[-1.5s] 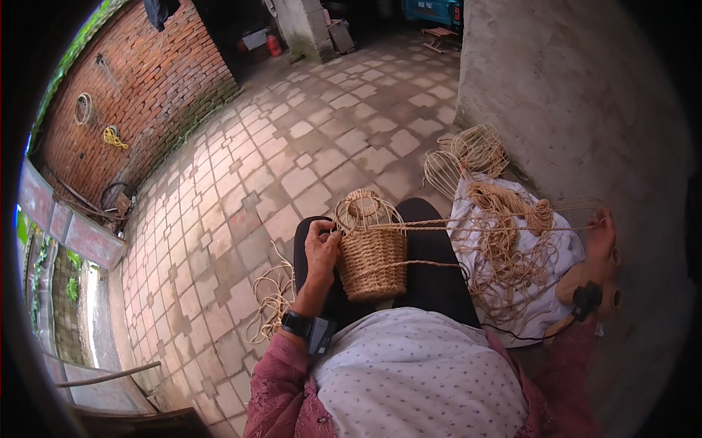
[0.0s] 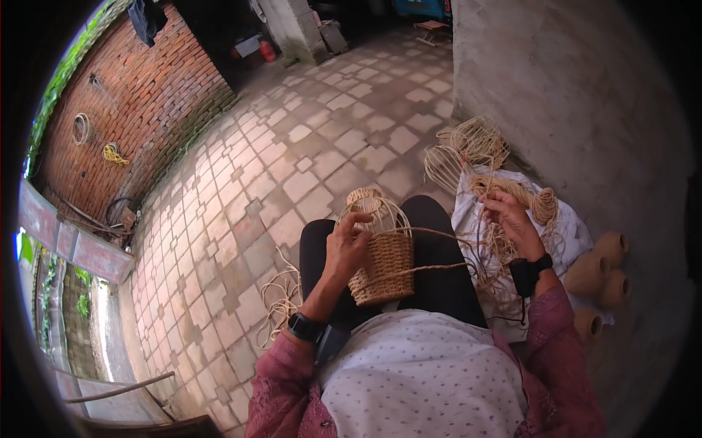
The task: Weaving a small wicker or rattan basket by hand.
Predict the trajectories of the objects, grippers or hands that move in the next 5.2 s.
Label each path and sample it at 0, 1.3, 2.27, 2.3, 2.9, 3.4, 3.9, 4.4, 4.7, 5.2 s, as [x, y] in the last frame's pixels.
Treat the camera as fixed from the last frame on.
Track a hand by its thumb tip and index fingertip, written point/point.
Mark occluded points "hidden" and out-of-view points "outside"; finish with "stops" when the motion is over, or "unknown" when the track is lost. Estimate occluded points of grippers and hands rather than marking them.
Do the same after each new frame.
partly woven wicker basket: [380, 250] [379, 250] [373, 253] [379, 251] [378, 250] [379, 249] [374, 222] [372, 218] [353, 208] [339, 202]
twisted straw weaving cord: [444, 234] [429, 254] [453, 227] [464, 229] [411, 238] [428, 236] [430, 229] [431, 204] [393, 240] [422, 189]
left hand: [365, 234]/[367, 221] [347, 241]/[341, 234] [340, 240]/[334, 234] [342, 238]/[336, 233] [341, 238]/[335, 234] [344, 238]/[339, 235] [349, 216]/[343, 211] [346, 210]/[338, 205] [318, 200]/[308, 196] [296, 195]/[291, 196]
right hand: [486, 200]/[482, 200] [404, 227]/[408, 231] [507, 229]/[506, 235] [526, 225]/[527, 231] [415, 247]/[414, 227] [437, 236]/[430, 229] [373, 259]/[368, 248] [366, 243]/[366, 241] [399, 272]/[397, 267] [481, 204]/[481, 196]

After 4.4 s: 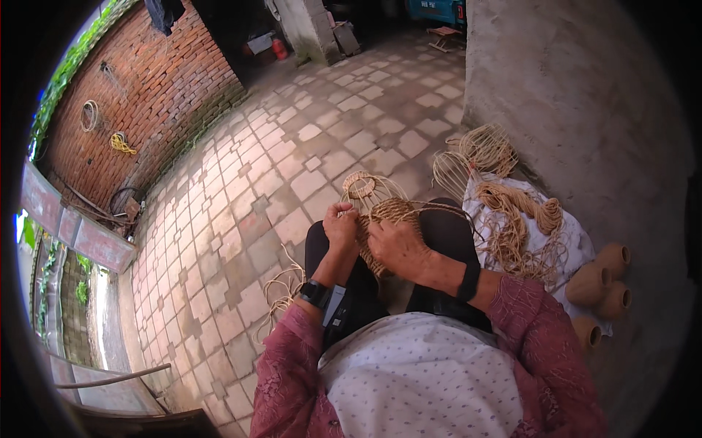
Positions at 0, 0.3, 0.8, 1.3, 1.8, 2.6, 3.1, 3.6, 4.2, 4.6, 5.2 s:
partly woven wicker basket: [382, 219] [363, 208] [349, 202] [375, 229] [376, 232] [384, 245] stops
twisted straw weaving cord: [441, 208] [402, 242] [433, 193] [408, 214] [440, 207] [427, 232] [459, 225] [435, 233] [382, 236] [399, 239] [424, 241]
left hand: [355, 210]/[348, 204] [328, 198]/[319, 194] [307, 192]/[302, 193] [336, 220]/[329, 218] [339, 222]/[331, 220] [351, 235]/[343, 234] [361, 242]/[354, 239] [370, 255]/[365, 239] [376, 244]/[374, 236] [376, 245]/[378, 242] [343, 232]/[349, 226]
right hand: [376, 244]/[376, 241] [407, 274]/[405, 268] [489, 211]/[489, 203] [414, 220]/[414, 217] [483, 188]/[487, 188] [426, 243]/[425, 232] [557, 168]/[557, 156] [417, 312]/[418, 304] [396, 235]/[395, 232] [414, 246]/[413, 243] [437, 243]/[437, 241]

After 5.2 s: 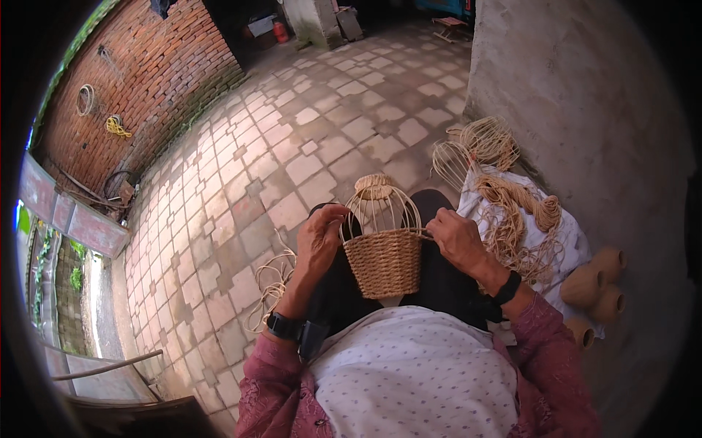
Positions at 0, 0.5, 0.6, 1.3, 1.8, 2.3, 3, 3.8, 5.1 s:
twisted straw weaving cord: [422, 232] [423, 232] [421, 231] [406, 231] [399, 232] [411, 251] [411, 252] [422, 225] [441, 230]
left hand: [338, 221]/[345, 214] [366, 228]/[372, 219] [382, 226]/[390, 217] [376, 231]/[382, 225] [383, 232]/[380, 219] [380, 241]/[382, 230] [373, 241]/[375, 235] [381, 231]/[389, 220] [384, 228]/[392, 215]
right hand: [436, 235]/[437, 233] [439, 231]/[441, 228] [436, 230]/[441, 227] [419, 231]/[420, 229] [413, 229]/[416, 225] [427, 217]/[413, 216] [379, 204]/[380, 201] [431, 205]/[432, 206] [451, 213]/[452, 215]

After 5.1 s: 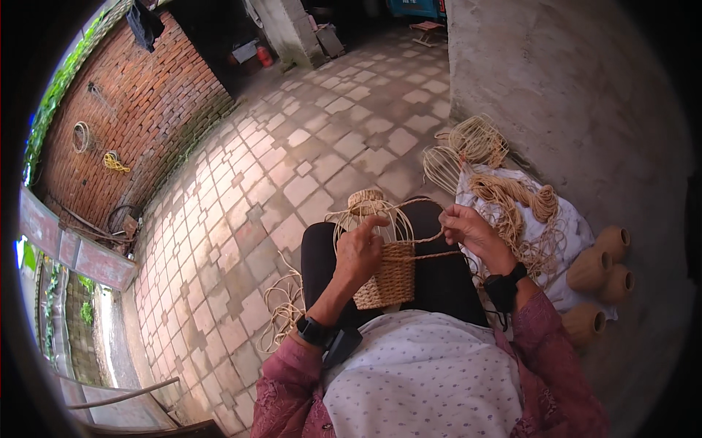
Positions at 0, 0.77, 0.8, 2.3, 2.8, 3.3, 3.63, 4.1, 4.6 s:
twisted straw weaving cord: [433, 235] [402, 220] [404, 222] [442, 228] [403, 241] [372, 230] [373, 232] [357, 191] [385, 222]
left hand: [376, 240]/[382, 226] [364, 245]/[358, 236] [362, 245]/[357, 236] [394, 241]/[399, 230] [366, 238]/[367, 232] [359, 249]/[358, 251] [365, 249]/[362, 252] [368, 248]/[361, 252] [354, 243]/[347, 240]
right hand: [441, 217]/[442, 220] [410, 230]/[412, 219] [416, 230]/[418, 220] [468, 235]/[475, 235] [408, 249]/[407, 246] [395, 223]/[381, 227] [388, 221]/[379, 226] [365, 214]/[363, 214] [398, 230]/[400, 225]

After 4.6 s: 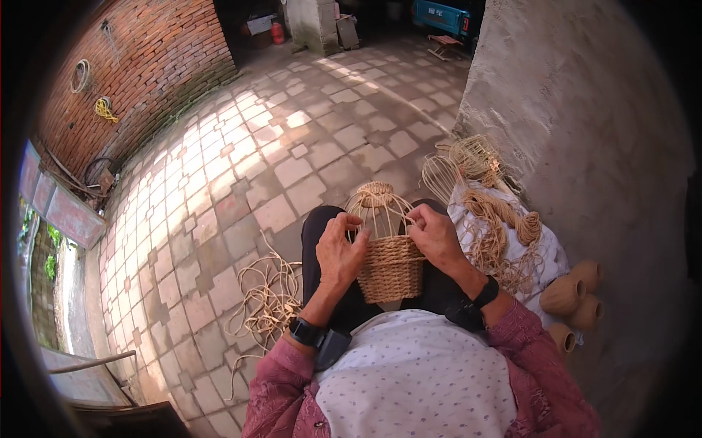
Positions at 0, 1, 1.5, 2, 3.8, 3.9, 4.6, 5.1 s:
twisted straw weaving cord: [401, 216] [377, 212] [411, 216] [427, 228] [434, 239] [422, 231] [445, 234] [442, 194]
left hand: [368, 232]/[360, 227] [367, 233]/[365, 229] [365, 234]/[363, 230] [385, 229]/[392, 213] [362, 232]/[356, 223] [363, 233]/[356, 224] [408, 226]/[414, 219] [383, 235]/[381, 227]
right hand: [412, 226]/[414, 222] [392, 214]/[393, 207] [426, 223]/[427, 219] [441, 221]/[443, 222] [462, 227]/[453, 231] [438, 240]/[436, 240] [484, 218]/[463, 221] [422, 199]/[415, 200]

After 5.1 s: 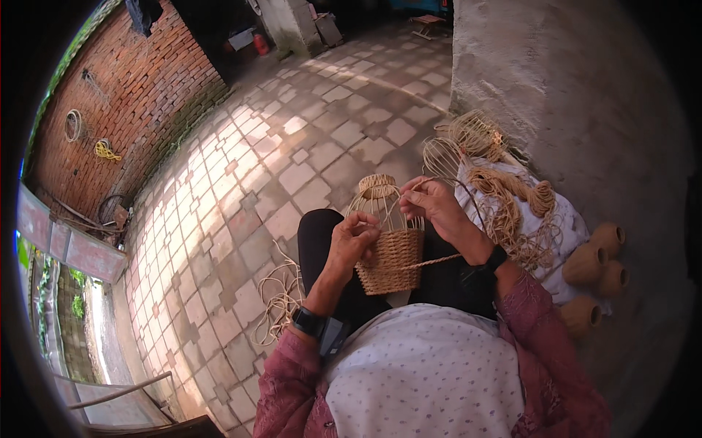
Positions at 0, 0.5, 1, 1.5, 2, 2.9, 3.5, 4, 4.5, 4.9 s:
twisted straw weaving cord: [430, 181] [391, 160] [415, 190] [375, 209] [432, 221] [440, 204] [405, 169] [420, 198] [399, 193] [419, 214]
left hand: [377, 232]/[375, 224] [372, 234]/[365, 226] [377, 230]/[381, 219] [369, 228]/[369, 220] [373, 220]/[374, 209] [375, 227]/[370, 231] [377, 229]/[365, 231] [391, 220]/[396, 210] [371, 217]/[370, 210] [372, 214]/[370, 206]
right hand: [409, 189]/[404, 192] [374, 216]/[377, 211] [429, 202]/[431, 206] [393, 201]/[394, 195] [447, 210]/[450, 210] [426, 208]/[423, 209] [391, 209]/[392, 200] [421, 196]/[421, 199] [411, 205]/[413, 199] [430, 206]/[435, 216]

